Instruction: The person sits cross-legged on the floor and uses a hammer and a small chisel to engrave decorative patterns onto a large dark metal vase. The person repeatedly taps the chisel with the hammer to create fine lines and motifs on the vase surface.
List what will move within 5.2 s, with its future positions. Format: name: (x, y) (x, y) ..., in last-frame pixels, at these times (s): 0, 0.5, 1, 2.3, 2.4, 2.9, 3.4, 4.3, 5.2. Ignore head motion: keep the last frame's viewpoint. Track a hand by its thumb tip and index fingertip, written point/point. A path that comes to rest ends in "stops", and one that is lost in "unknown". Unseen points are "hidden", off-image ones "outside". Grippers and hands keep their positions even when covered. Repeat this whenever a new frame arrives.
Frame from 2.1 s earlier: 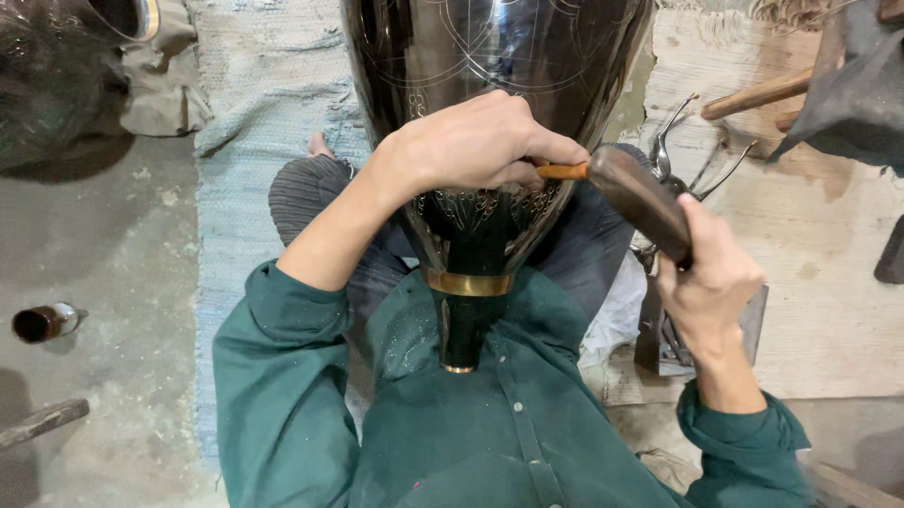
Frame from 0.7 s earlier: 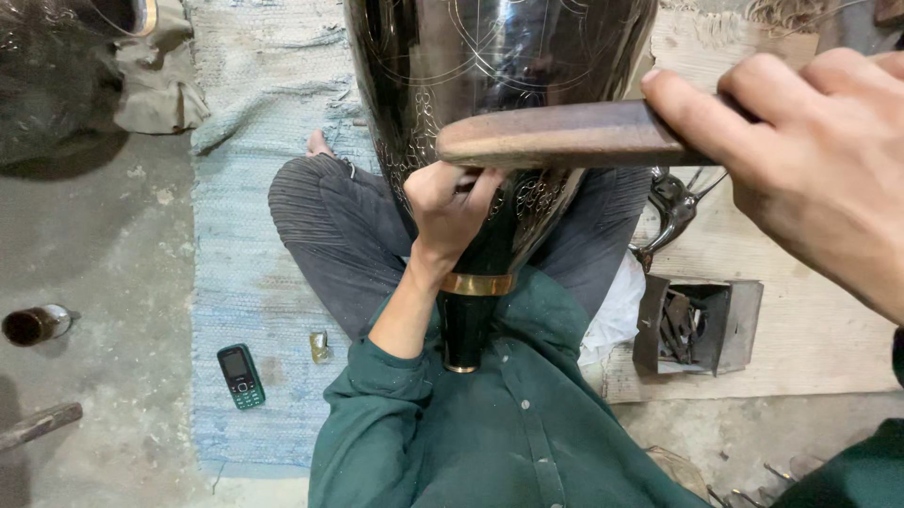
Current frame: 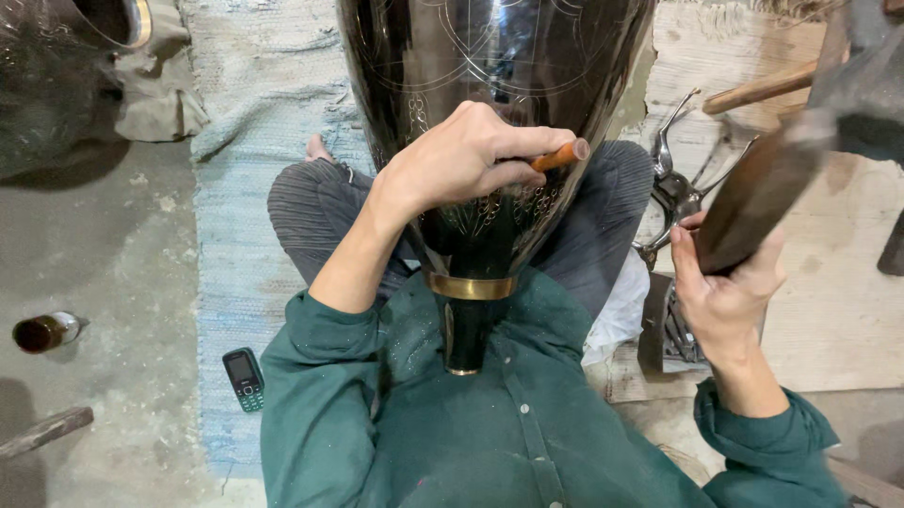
small orange-handled chisel: (542, 161) (555, 180) (339, 165) (517, 273) (552, 305) (623, 174) (605, 137) (616, 144) (613, 167)
flat wooden mallet stick: (734, 226) (655, 249) (621, 255) (600, 292) (580, 303) stops
left hand: (540, 183)/(577, 141) (539, 191)/(593, 168) (355, 159)/(334, 145) (520, 292)/(518, 223) (551, 326)/(550, 235) (396, 215)/(370, 195) (382, 208)/(372, 196) stops
right hand: (680, 232)/(733, 196) (649, 252)/(682, 220) (587, 259)/(625, 229) (573, 277)/(596, 249) (570, 279)/(579, 250) (654, 152)/(670, 109) (578, 132)/(669, 84) (561, 132)/(571, 148) (559, 154)/(573, 174)

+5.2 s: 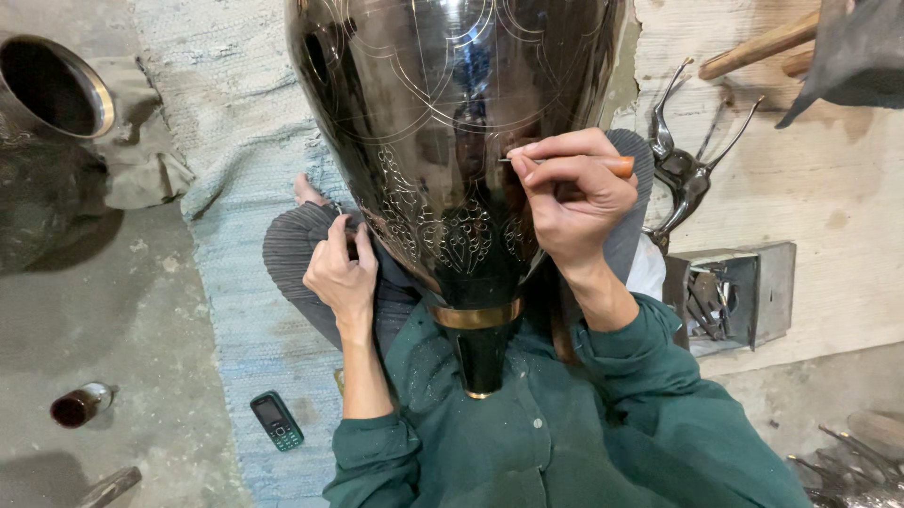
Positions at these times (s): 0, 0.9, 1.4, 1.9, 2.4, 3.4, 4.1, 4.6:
small orange-handled chisel: (572, 164) (575, 180) (570, 183) (567, 160) (560, 168) (547, 191) (565, 150) (555, 146)
left hand: (357, 225)/(344, 214) (359, 226)/(346, 215) (360, 225)/(347, 214) (359, 225)/(348, 214) (367, 233)/(345, 199) stops
right hand: (513, 158)/(531, 177) (512, 172)/(527, 193) (511, 177)/(527, 198) (512, 150)/(525, 166) (506, 153)/(518, 175) (493, 173)/(505, 196) (515, 155)/(532, 171) (500, 156)/(513, 168)

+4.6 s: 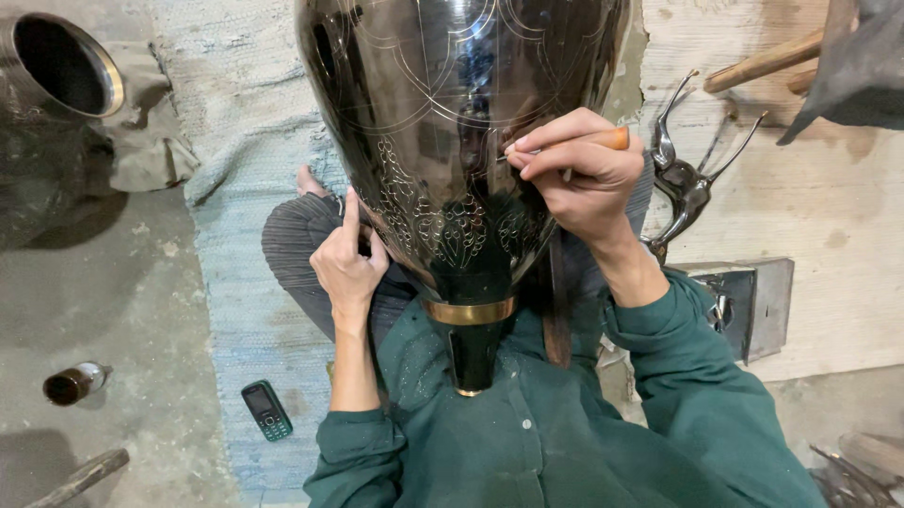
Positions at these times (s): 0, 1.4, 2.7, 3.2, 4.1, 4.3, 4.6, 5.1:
small orange-handled chisel: (568, 147) (573, 127) (483, 302) (455, 260) (501, 138) (521, 129) (533, 133) (554, 147)
flat wooden mallet stick: (555, 289) (555, 289) (555, 289) (555, 289) (674, 282) (702, 271) (694, 243) (851, 263)
left hand: (369, 229)/(351, 183) (367, 226)/(349, 180) (475, 308)/(484, 291) (465, 274)/(472, 258) (513, 153)/(511, 109) (530, 150)/(540, 93) (537, 149)/(557, 89) (553, 169)/(583, 117)
right hand: (511, 153)/(523, 167) (527, 170)/(538, 178) (519, 360)/(539, 270) (548, 288)/(579, 245) (593, 280)/(607, 272) (604, 276)/(622, 250) (610, 251)/(632, 240) (680, 217)/(717, 197)

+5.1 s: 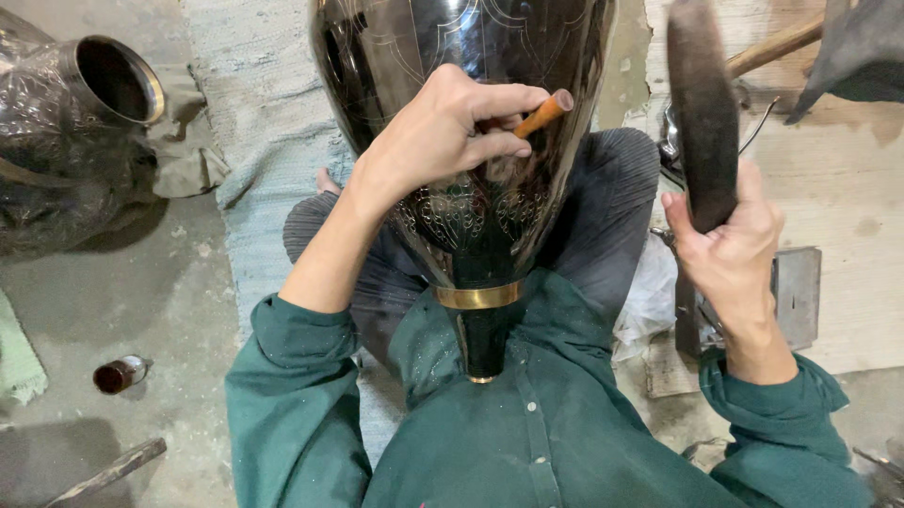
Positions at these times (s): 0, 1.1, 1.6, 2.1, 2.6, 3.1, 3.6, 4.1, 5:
small orange-handled chisel: (527, 126) (529, 148) (524, 155) (420, 90) (450, 127) (443, 140) (439, 156) hidden hidden
flat wooden mallet stick: (710, 169) (661, 209) (692, 233) (686, 192) (656, 140) (606, 68) (554, 97) (541, 109) (479, 139)
left hand: (530, 148)/(549, 94) (526, 168)/(562, 126) (525, 171)/(559, 134) (459, 106)/(440, 66) (470, 128)/(439, 88) (461, 137)/(437, 123) (458, 144)/(438, 157) (459, 150)/(433, 140) (463, 156)/(445, 159)
right hand: (672, 190)/(707, 167) (664, 226)/(687, 210) (665, 224)/(699, 211) (662, 217)/(695, 179) (706, 151)/(693, 102) (690, 71)/(668, 18) (665, 49)/(614, 33) (641, 58)/(606, 51) (600, 98)/(571, 68)

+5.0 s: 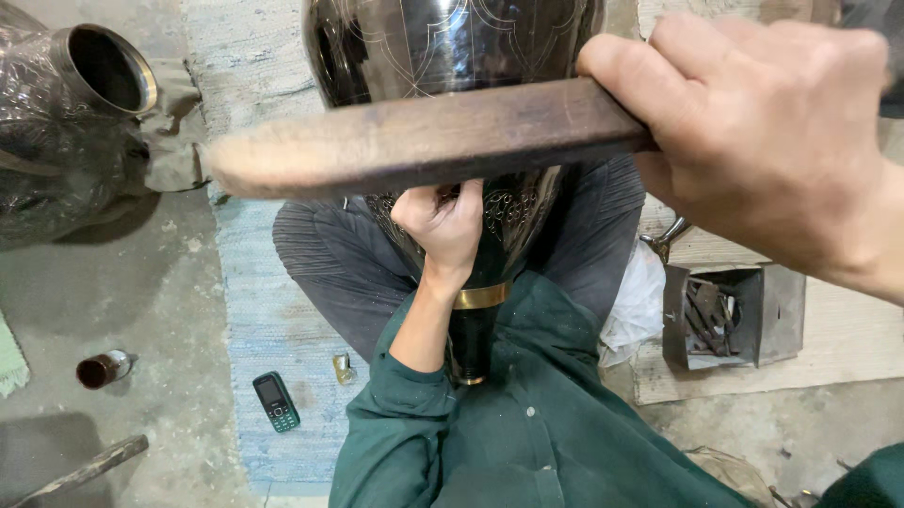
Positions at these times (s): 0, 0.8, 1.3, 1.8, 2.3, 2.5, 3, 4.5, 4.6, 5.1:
small orange-handled chisel: hidden (460, 128) (496, 113) (532, 124) (551, 169) (553, 184) (523, 128) (529, 135) (523, 131) (507, 137)
flat wooden mallet stick: (523, 127) (650, 205) (638, 204) (693, 158) (645, 254) (646, 261) (629, 226) (706, 177) (686, 150) (702, 107)
left hand: (476, 155)/(458, 157) (477, 140)/(468, 101) (511, 124)/(507, 66) (535, 144)/(555, 91) (543, 179)/(596, 162) (532, 178)/(582, 176) (522, 149)/(542, 91) (532, 150)/(560, 104) (522, 147)/(546, 102) (511, 149)/(516, 91)
right hand: (627, 98)/(601, 67) (615, 238)/(640, 211) (629, 222)/(650, 207) (689, 183)/(723, 152) (628, 246)/(655, 225) (631, 247)/(655, 229) (621, 241)/(645, 213) (691, 190)/(717, 147) (710, 167)/(723, 118) (713, 137)/(729, 77)

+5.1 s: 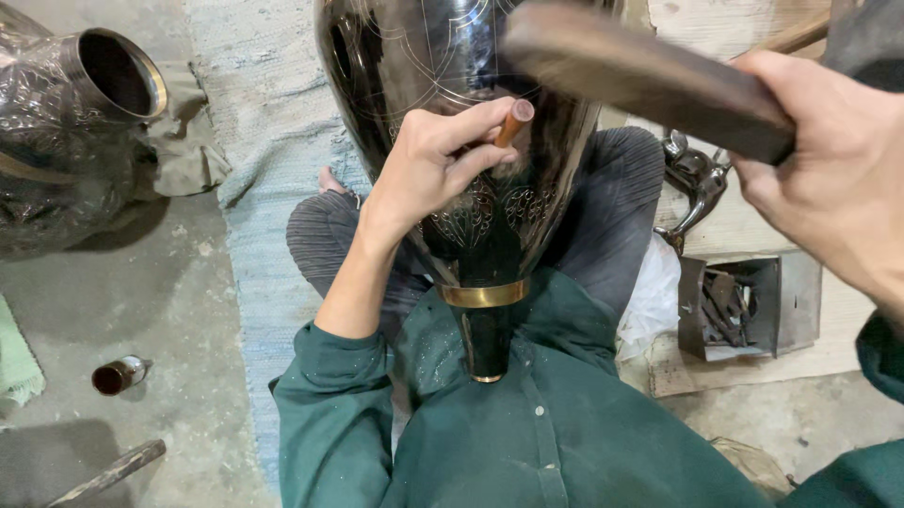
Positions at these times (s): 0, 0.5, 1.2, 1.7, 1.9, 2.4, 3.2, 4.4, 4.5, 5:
small orange-handled chisel: (506, 137) (502, 119) (541, 136) (554, 162) (553, 173) (550, 179) (450, 154) hidden hidden (475, 131)
flat wooden mallet stick: (706, 102) (691, 123) (736, 164) (669, 221) (653, 248) (676, 263) (643, 157) (560, 123) (581, 110) (653, 76)
left hand: (511, 149)/(514, 91) (510, 134)/(508, 73) (544, 159)/(566, 105) (551, 177)/(591, 139) (541, 185)/(590, 163) (537, 193)/(583, 168) (472, 148)/(436, 131) (465, 162)/(452, 159) (464, 155)/(452, 150) (484, 136)/(470, 135)
right hand: (718, 133)/(734, 71) (729, 154)/(722, 102) (711, 185)/(740, 141) (666, 231)/(690, 210) (643, 239)/(667, 222) (647, 249)/(667, 236) (647, 185)/(649, 115) (673, 119)/(570, 48) (679, 105)/(598, 38) (723, 106)/(685, 35)

